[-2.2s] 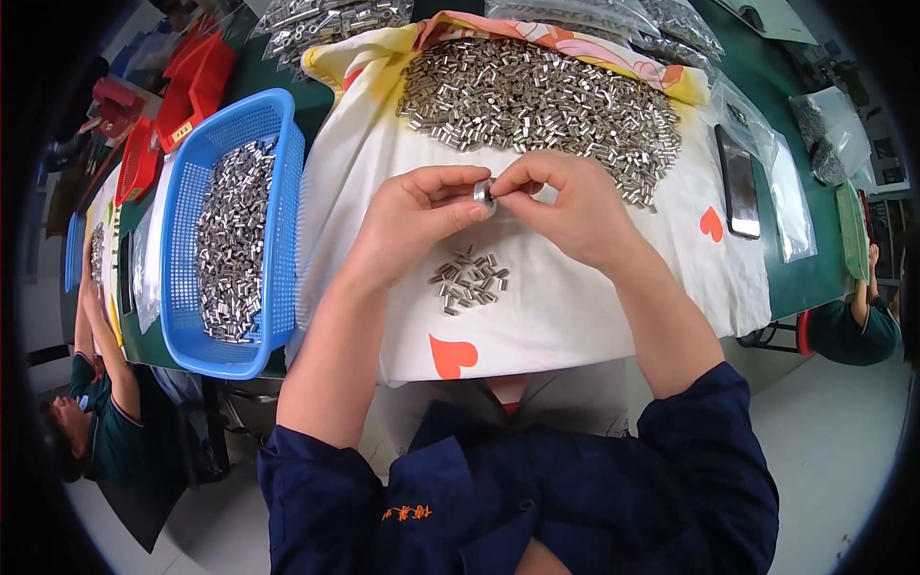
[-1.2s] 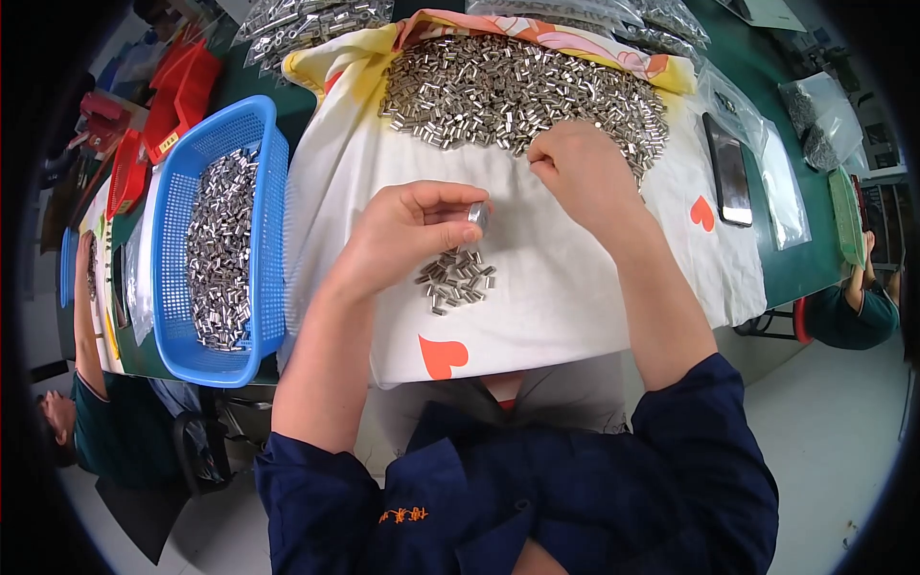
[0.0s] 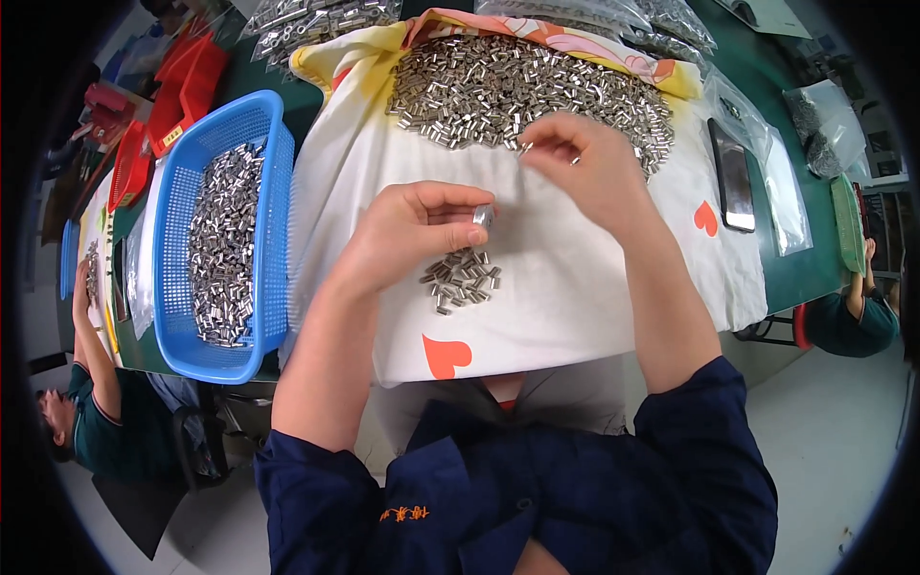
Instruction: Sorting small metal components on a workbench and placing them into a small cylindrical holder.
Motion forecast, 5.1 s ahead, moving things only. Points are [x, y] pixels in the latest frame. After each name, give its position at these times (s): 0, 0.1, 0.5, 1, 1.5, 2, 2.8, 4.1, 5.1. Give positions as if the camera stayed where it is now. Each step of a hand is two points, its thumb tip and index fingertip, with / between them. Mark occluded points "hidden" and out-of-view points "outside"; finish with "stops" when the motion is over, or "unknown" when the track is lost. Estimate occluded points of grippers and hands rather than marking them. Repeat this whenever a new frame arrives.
round metal ring holder: [483, 217] [487, 221] [483, 215] [473, 191] [470, 195] [484, 217] [475, 195] stops
left hand: [477, 238]/[485, 202] [479, 241]/[489, 206] [480, 234]/[489, 201] [467, 203]/[473, 170] [467, 204]/[472, 173] [481, 232]/[488, 201] [473, 208]/[478, 175] stops
right hand: [530, 163]/[526, 153] [549, 142]/[545, 132] [536, 158]/[528, 154] [499, 195]/[490, 185] [498, 196]/[495, 187] [552, 149]/[551, 143] [498, 202]/[499, 192] [497, 196]/[493, 187] [510, 246]/[507, 237]

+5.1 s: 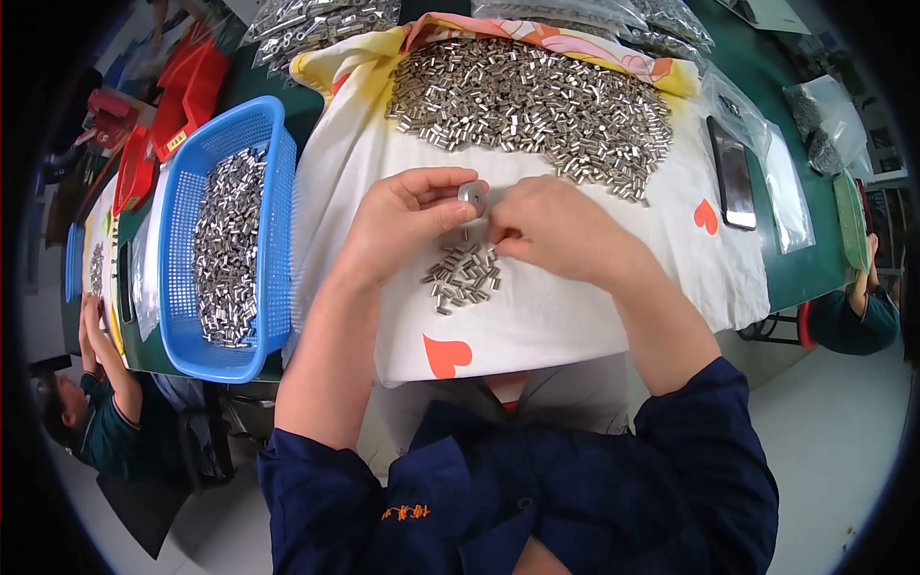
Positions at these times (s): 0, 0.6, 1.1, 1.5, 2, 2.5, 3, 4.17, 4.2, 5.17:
round metal ring holder: [473, 197] [480, 205] [474, 195] [476, 199] [484, 217] [474, 199] [473, 190] [469, 188] [469, 189] [487, 216]
left hand: [467, 208]/[472, 176] [475, 221]/[482, 188] [470, 208]/[473, 174] [471, 211]/[475, 179] [478, 236]/[488, 202] [472, 214]/[477, 179] [473, 207]/[473, 174] [466, 201]/[468, 170] [466, 201]/[468, 170] [483, 233]/[491, 201]
right hand: [508, 246]/[505, 237] [547, 158]/[552, 155] [498, 202]/[494, 194] [499, 202]/[498, 193] [536, 146]/[534, 145] [523, 159]/[521, 154] [497, 196]/[492, 185] [496, 192]/[489, 183] [494, 192]/[488, 183] [525, 159]/[530, 153]

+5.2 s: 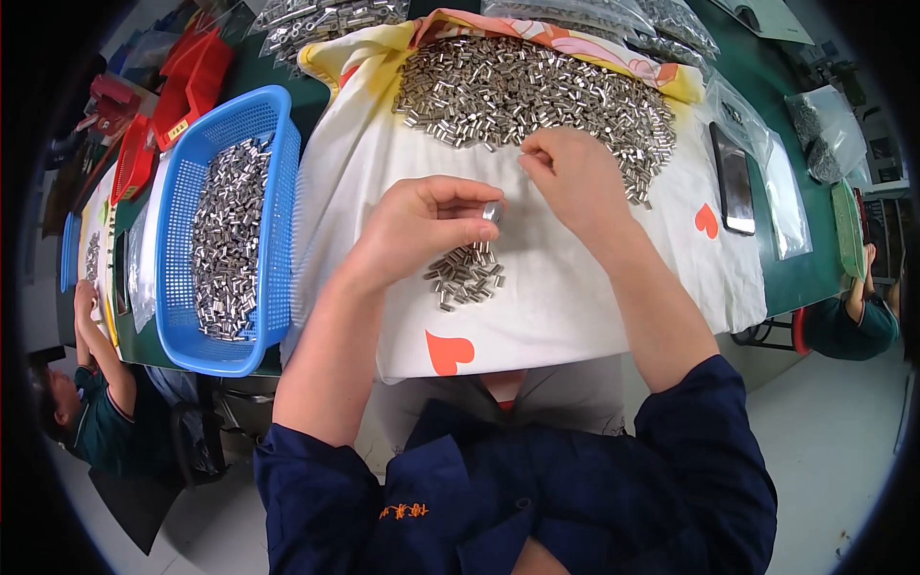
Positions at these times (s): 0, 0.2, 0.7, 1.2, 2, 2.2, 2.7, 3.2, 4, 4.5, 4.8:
round metal ring holder: [492, 214] [486, 205] [475, 189] [487, 216] [468, 179] [464, 180] [469, 196] [505, 267] [466, 184] [469, 196] [489, 230]
left hand: [487, 231]/[495, 199] [486, 222]/[493, 193] [475, 203]/[476, 174] [485, 227]/[491, 195] [463, 190]/[464, 159] [462, 194]/[465, 162] [468, 210]/[470, 177] [493, 283]/[506, 248] [464, 196]/[467, 164] [467, 209]/[468, 179] [478, 251]/[488, 216]
right hand: [530, 158]/[534, 153] [527, 167]/[524, 160] [496, 199]/[493, 189] [517, 170]/[514, 157] [494, 182]/[488, 173] [486, 192]/[482, 181] [494, 196]/[488, 182] [524, 144]/[511, 128] [492, 192]/[486, 182] [492, 193]/[491, 181] [510, 165]/[515, 159]

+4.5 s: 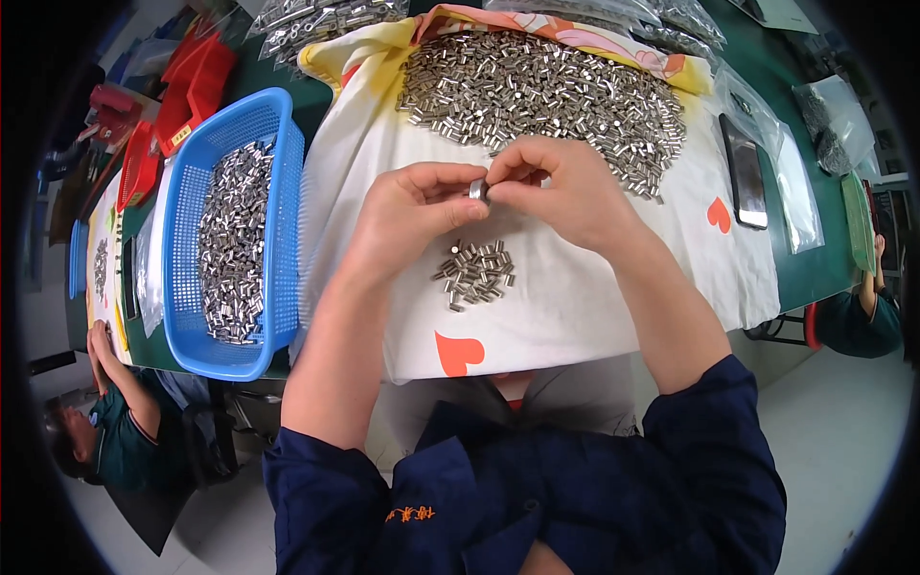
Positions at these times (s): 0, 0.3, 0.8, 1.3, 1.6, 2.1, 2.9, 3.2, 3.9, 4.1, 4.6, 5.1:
round metal ring holder: [479, 193] [500, 228] [474, 180] [472, 181] [486, 199] [482, 200] [471, 181] [488, 206] [474, 177] [474, 178] [482, 197] [481, 187]
small metal sleeve: hidden [509, 160] [483, 183] [479, 186] hidden hidden hidden hidden hidden hidden hidden hidden
left hand: [478, 206]/[478, 175] [489, 249]/[499, 213] [469, 194]/[472, 160] [468, 196]/[471, 162] [480, 211]/[484, 178] [485, 220]/[493, 189] [471, 197]/[472, 165] [480, 215]/[485, 185] [471, 191]/[472, 160] [473, 194]/[474, 163] [476, 209]/[479, 179] [478, 198]/[482, 167]
right hand: [502, 189]/[501, 177] [520, 161]/[526, 155] [503, 187]/[499, 179] [498, 188]/[500, 177] [510, 172]/[507, 159] [511, 170]/[508, 167] [501, 186]/[500, 174] [523, 163]/[520, 150] [505, 187]/[501, 179] [501, 185]/[499, 177] [517, 183]/[518, 180] [521, 152]/[522, 151]

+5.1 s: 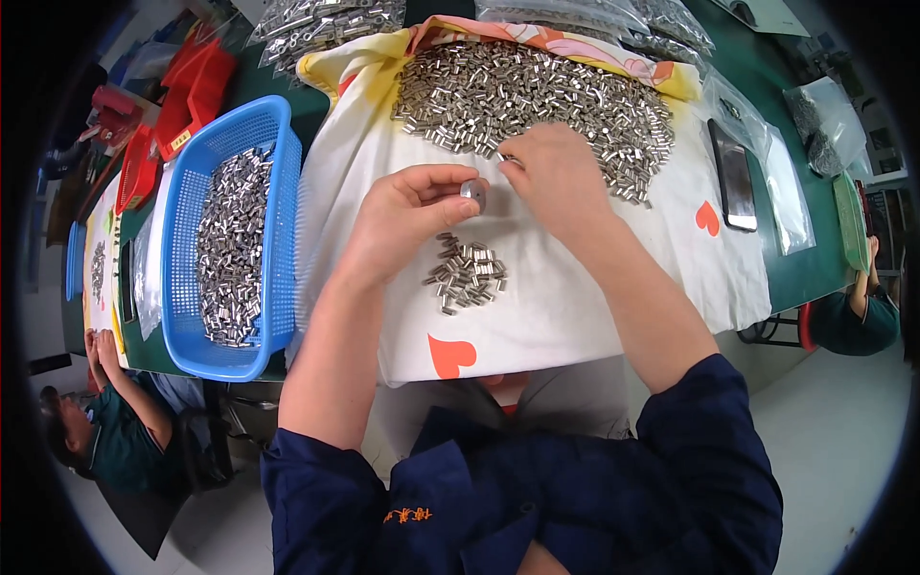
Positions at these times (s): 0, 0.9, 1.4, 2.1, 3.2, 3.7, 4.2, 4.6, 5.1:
round metal ring holder: [473, 194] [469, 190] [469, 196] [476, 204] [491, 230] [487, 211] [483, 200] [473, 186] [470, 189]
small metal sleeve: [503, 158] [476, 194] [476, 199] hidden hidden hidden hidden hidden hidden
left hand: [470, 204]/[474, 174] [468, 204]/[468, 176] [465, 207]/[470, 175] [475, 216]/[479, 188] [485, 238]/[491, 210] [485, 228]/[489, 198] [480, 211]/[482, 180] [469, 197]/[469, 167] [465, 201]/[470, 170]
right hand: [512, 160]/[514, 159] [493, 196]/[494, 194] [488, 200]/[486, 187] [513, 166]/[514, 165] [523, 150]/[527, 142] [541, 170]/[540, 171] [509, 181]/[504, 177] [496, 191]/[494, 184] [496, 190]/[494, 180]

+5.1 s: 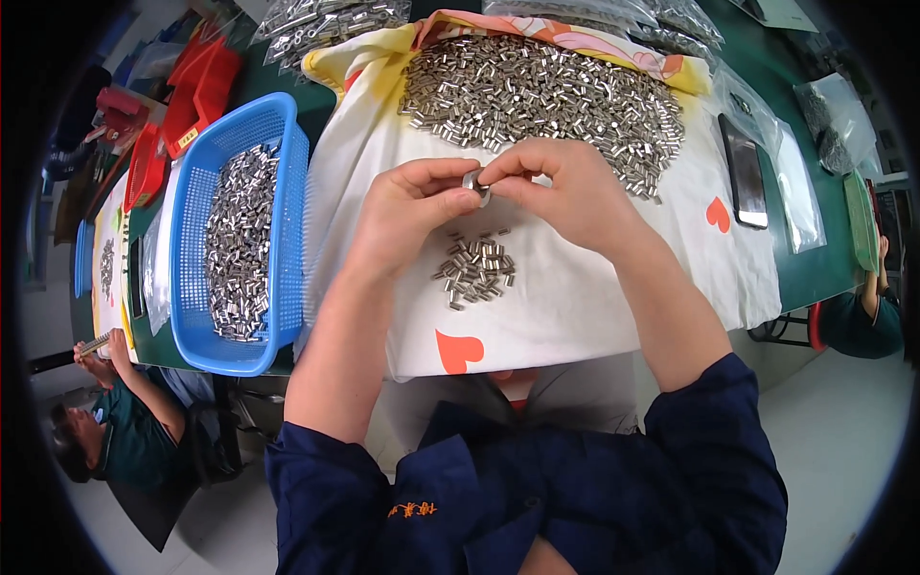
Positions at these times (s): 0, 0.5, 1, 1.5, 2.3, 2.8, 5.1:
round metal ring holder: [476, 184] [476, 190] [472, 180] [470, 181] [489, 210] [474, 185] [479, 194]
left hand: [471, 197]/[475, 165] [475, 196]/[480, 170] [466, 193]/[468, 162] [468, 196]/[469, 164] [482, 220]/[487, 191] [473, 199]/[477, 164] [481, 212]/[481, 177]
right hand: [502, 185]/[499, 175] [531, 148]/[525, 145] [503, 185]/[496, 178] [497, 191]/[497, 181] [548, 149]/[548, 142] [533, 160]/[534, 160] [504, 189]/[499, 177]

